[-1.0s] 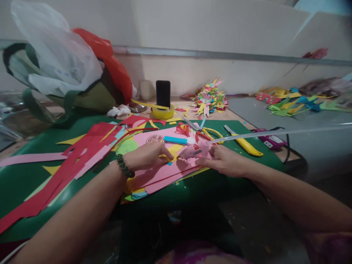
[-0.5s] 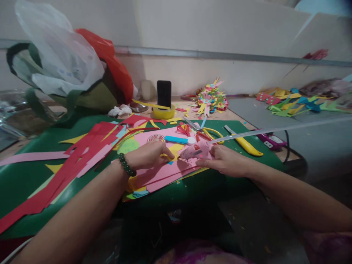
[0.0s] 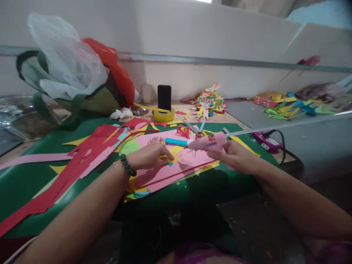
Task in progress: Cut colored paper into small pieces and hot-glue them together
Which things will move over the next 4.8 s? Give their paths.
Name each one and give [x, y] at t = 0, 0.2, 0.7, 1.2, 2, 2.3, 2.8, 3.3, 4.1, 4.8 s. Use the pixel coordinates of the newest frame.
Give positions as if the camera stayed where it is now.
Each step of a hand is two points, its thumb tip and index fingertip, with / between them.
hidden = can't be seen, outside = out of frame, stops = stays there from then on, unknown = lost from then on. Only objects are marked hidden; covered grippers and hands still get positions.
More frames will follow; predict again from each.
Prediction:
pink hot glue gun: [210, 142] [227, 124] [226, 129] stops
small yellow paper strip: [171, 152] [171, 152] [167, 140] [171, 140] [175, 144] [175, 146] [180, 143] [181, 133] [174, 133] hidden
right hand: [204, 151]/[224, 160] [217, 129]/[224, 140] [221, 138]/[233, 147] [179, 148]/[172, 150] [174, 144]/[183, 146] [174, 144]/[183, 143] [182, 137]/[183, 129] [184, 130]/[184, 124] [178, 129]/[177, 131] [170, 157]/[166, 153]

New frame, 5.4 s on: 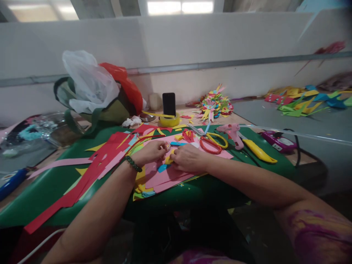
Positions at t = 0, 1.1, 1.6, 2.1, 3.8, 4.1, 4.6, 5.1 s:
pink hot glue gun: [231, 132] [231, 132] [233, 127] [198, 149] hidden [225, 128] stops
small yellow paper strip: [169, 156] [166, 144] [173, 163] [176, 156] [168, 141] [167, 138] [169, 136] [174, 135]
left hand: [166, 154]/[167, 154] [173, 146]/[166, 145] [177, 165]/[173, 164] [173, 161]/[176, 166] [169, 144]/[167, 139] [168, 141]/[163, 137] [172, 141]/[167, 134] [175, 142]/[172, 143]
right hand: [172, 163]/[175, 160] [216, 141]/[223, 141] [226, 131]/[231, 137] [196, 158]/[215, 161] unknown

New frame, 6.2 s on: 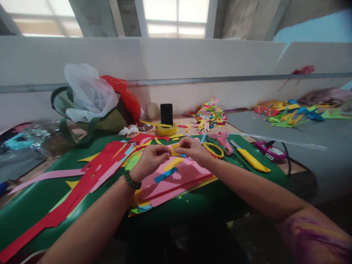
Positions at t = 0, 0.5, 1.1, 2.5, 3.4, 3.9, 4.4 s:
pink hot glue gun: [221, 139] [221, 139] [221, 139] [221, 139] [221, 139] [220, 139] [202, 154]
small yellow paper strip: [175, 150] [176, 153] [157, 134] hidden hidden hidden hidden
left hand: [172, 156]/[172, 157] [173, 157]/[174, 161] [159, 139]/[154, 140] [170, 168]/[170, 170] [168, 172]/[170, 168] [169, 171]/[173, 172] [170, 172]/[175, 170]
right hand: [172, 150]/[180, 147] [174, 153]/[177, 143] [182, 139]/[182, 142] [179, 170]/[178, 165] [223, 158]/[233, 165] [217, 148]/[225, 152] [201, 165]/[214, 169]

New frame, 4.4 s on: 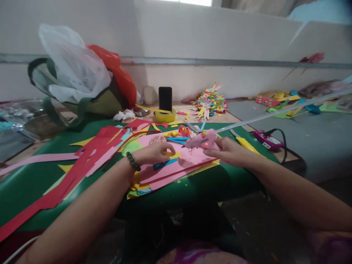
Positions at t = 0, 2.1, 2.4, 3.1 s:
pink hot glue gun: [203, 140] [226, 126] stops
small yellow paper strip: [174, 155] [157, 125] [170, 165] [162, 153]
left hand: [168, 158]/[173, 156] [163, 131]/[157, 132] [168, 166]/[164, 165] [163, 153]/[164, 152]
right hand: [201, 151]/[213, 155] [221, 132]/[230, 142] unknown

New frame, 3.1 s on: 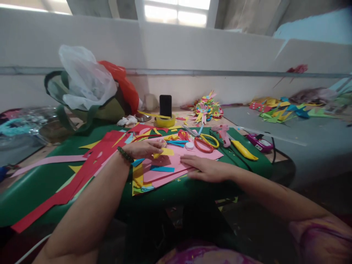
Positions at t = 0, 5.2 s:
right hand: [189, 178]/[181, 173] [212, 209]/[202, 221]

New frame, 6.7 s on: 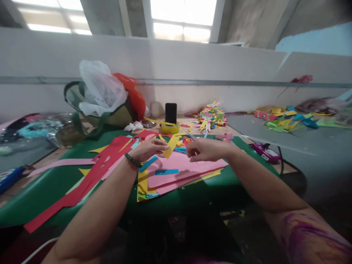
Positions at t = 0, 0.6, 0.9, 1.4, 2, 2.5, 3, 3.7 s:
small yellow paper strip: [172, 145] [172, 139] [175, 140] [176, 142] [178, 146] [183, 140] [168, 135] [175, 145]
left hand: [171, 149]/[168, 149] [175, 142]/[169, 147] [175, 145]/[168, 151] [174, 147]/[168, 153] [175, 150]/[175, 155] [174, 141]/[172, 147] [167, 139]/[164, 138] [174, 146]/[174, 146]
right hand: [188, 158]/[189, 160] [174, 147]/[174, 150] [176, 141]/[181, 144] [176, 141]/[181, 143] [175, 143]/[180, 135] [182, 136]/[185, 129] [179, 139]/[181, 136] [176, 172]/[176, 174]

